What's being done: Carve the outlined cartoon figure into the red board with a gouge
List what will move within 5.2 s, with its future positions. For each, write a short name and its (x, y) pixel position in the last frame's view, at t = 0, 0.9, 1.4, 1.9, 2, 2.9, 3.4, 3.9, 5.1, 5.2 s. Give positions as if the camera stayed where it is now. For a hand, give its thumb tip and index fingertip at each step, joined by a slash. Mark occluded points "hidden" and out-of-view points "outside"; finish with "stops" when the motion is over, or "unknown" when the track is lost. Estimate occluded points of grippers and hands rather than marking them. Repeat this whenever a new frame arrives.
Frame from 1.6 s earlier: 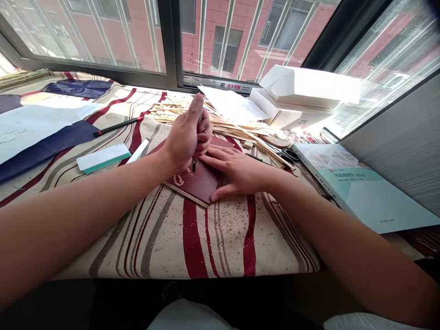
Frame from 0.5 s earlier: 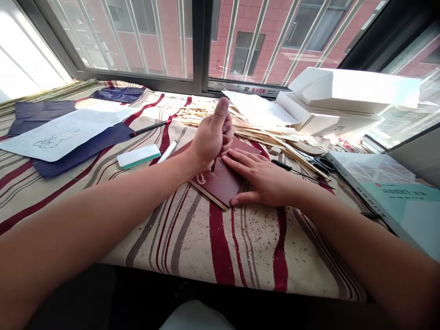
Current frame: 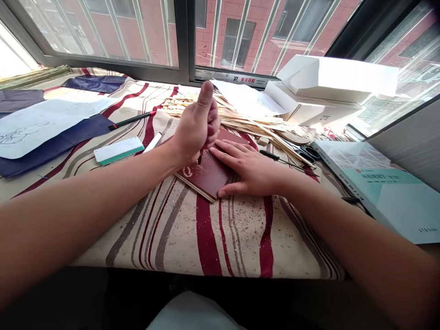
wooden-handled gouge: (204, 138) (203, 136) (203, 136) (202, 138) (202, 138) (208, 139) (213, 139) (216, 141) stops
left hand: (209, 71)/(205, 119) (196, 72)/(198, 121) (203, 74)/(201, 117) (214, 68)/(206, 131) (214, 65)/(204, 129) (222, 86)/(215, 123) (236, 89)/(222, 125) (240, 96)/(224, 126) (247, 93)/(227, 128) (251, 95)/(228, 128)

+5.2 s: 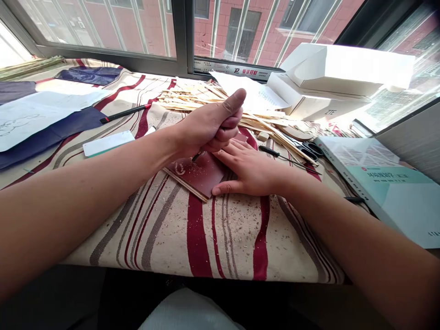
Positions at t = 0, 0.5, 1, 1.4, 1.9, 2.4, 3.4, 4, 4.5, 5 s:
wooden-handled gouge: (213, 137) (189, 130) (202, 132) (201, 130) (199, 132) (196, 134) (204, 133) (201, 131) stops
left hand: (247, 84)/(223, 121) (188, 54)/(190, 113) (219, 69)/(207, 118) (217, 66)/(205, 115) (202, 53)/(198, 115) (207, 84)/(200, 113) (225, 78)/(211, 118) (208, 73)/(205, 114) (208, 63)/(204, 117) (206, 75)/(202, 114)

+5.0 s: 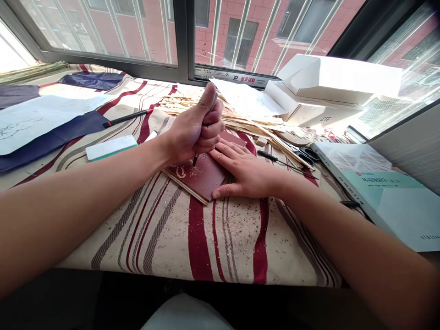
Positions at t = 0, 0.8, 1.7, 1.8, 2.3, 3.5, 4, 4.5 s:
wooden-handled gouge: (203, 135) (191, 120) (209, 137) (210, 137) (209, 135) (219, 147) (198, 121) (209, 134)
left hand: (208, 84)/(204, 121) (194, 46)/(191, 102) (232, 91)/(218, 128) (233, 92)/(219, 128) (225, 91)/(214, 127) (256, 103)/(228, 135) (203, 47)/(198, 101) (223, 83)/(214, 122)
right hand: (208, 200)/(204, 148) (208, 197)/(206, 146) (206, 202)/(206, 157) (205, 203)/(207, 158) (194, 211)/(204, 157) (198, 211)/(202, 154) unknown

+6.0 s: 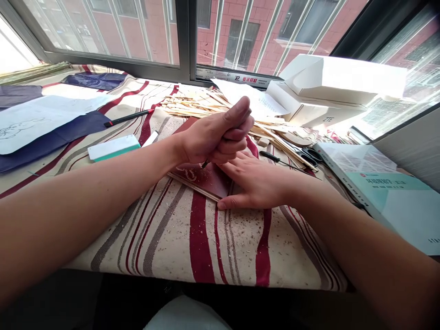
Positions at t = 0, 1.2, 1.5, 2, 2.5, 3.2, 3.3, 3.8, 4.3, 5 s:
red carving board: (206, 161) (204, 159) (203, 159) (203, 159) (203, 159) (203, 159) (203, 159) (199, 160) (198, 159) (197, 156)
wooden-handled gouge: (223, 141) (227, 148) (221, 145) (213, 139) (211, 138) (207, 137) (209, 137) (217, 138) (208, 139) (212, 141)
left hand: (245, 92)/(228, 134) (264, 101)/(233, 142) (237, 88)/(224, 127) (225, 84)/(217, 124) (215, 77)/(210, 122) (211, 77)/(209, 123) (207, 75)/(206, 123) (232, 88)/(222, 124) (223, 83)/(216, 122) (229, 87)/(217, 130)
right hand: (214, 211)/(209, 161) (207, 209)/(206, 165) (204, 210)/(205, 162) (205, 209)/(205, 156) (206, 209)/(204, 155) (206, 210)/(205, 155) (206, 211)/(205, 155) stops

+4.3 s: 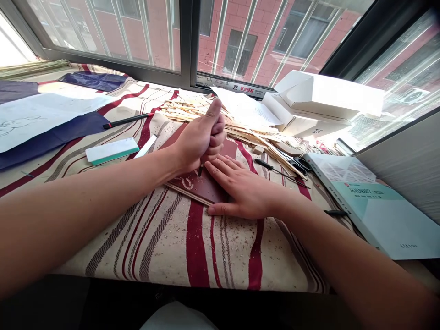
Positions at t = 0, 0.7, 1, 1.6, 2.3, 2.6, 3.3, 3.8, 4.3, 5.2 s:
red carving board: (197, 165) (197, 163) (198, 162) (198, 162) (198, 162) (198, 162) (198, 162) (207, 162) (216, 163) (216, 163)
wooden-handled gouge: (207, 147) (211, 149) (213, 149) (216, 149) (214, 146) (209, 146) (209, 127) (225, 145) (235, 138) (235, 146)
left hand: (224, 96)/(215, 132) (229, 101)/(217, 141) (237, 107)/(219, 146) (243, 99)/(222, 139) (234, 93)/(220, 135) (232, 92)/(217, 138) (217, 55)/(209, 115) (256, 121)/(253, 143) unknown
right hand: (202, 218)/(201, 163) (202, 219)/(200, 167) (204, 216)/(200, 164) (207, 215)/(202, 167) (207, 216)/(204, 167) (209, 215)/(202, 164) (210, 212)/(205, 159) (232, 178)/(217, 158) (228, 140)/(226, 131) (226, 104)/(229, 126)

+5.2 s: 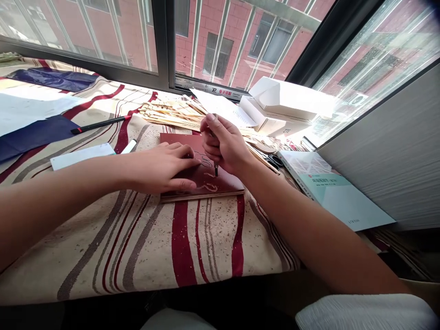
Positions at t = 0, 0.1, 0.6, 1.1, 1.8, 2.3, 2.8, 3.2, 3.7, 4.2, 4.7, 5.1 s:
wooden-handled gouge: (214, 149) (215, 150) (202, 157) (205, 153) (208, 150) (224, 148) (214, 149) (210, 149) (211, 150) (215, 149) (215, 153) (228, 144)
left hand: (201, 188)/(202, 166) (202, 186)/(204, 164) (203, 197)/(205, 173) (206, 195)/(203, 162) (205, 194)/(201, 158) (202, 194)/(199, 156) (201, 201)/(202, 162) (199, 204)/(203, 165) (201, 202)/(202, 160) (199, 201)/(202, 159) (199, 202)/(200, 162) (199, 202)/(214, 185)
right hand: (202, 112)/(207, 131) (199, 106)/(213, 133) (167, 125)/(195, 151) (181, 116)/(199, 139) (197, 117)/(206, 136) (219, 104)/(226, 132) (190, 107)/(212, 136) (184, 117)/(204, 139) (193, 120)/(207, 136) (200, 120)/(211, 137) (197, 113)/(213, 140) (218, 93)/(226, 131)

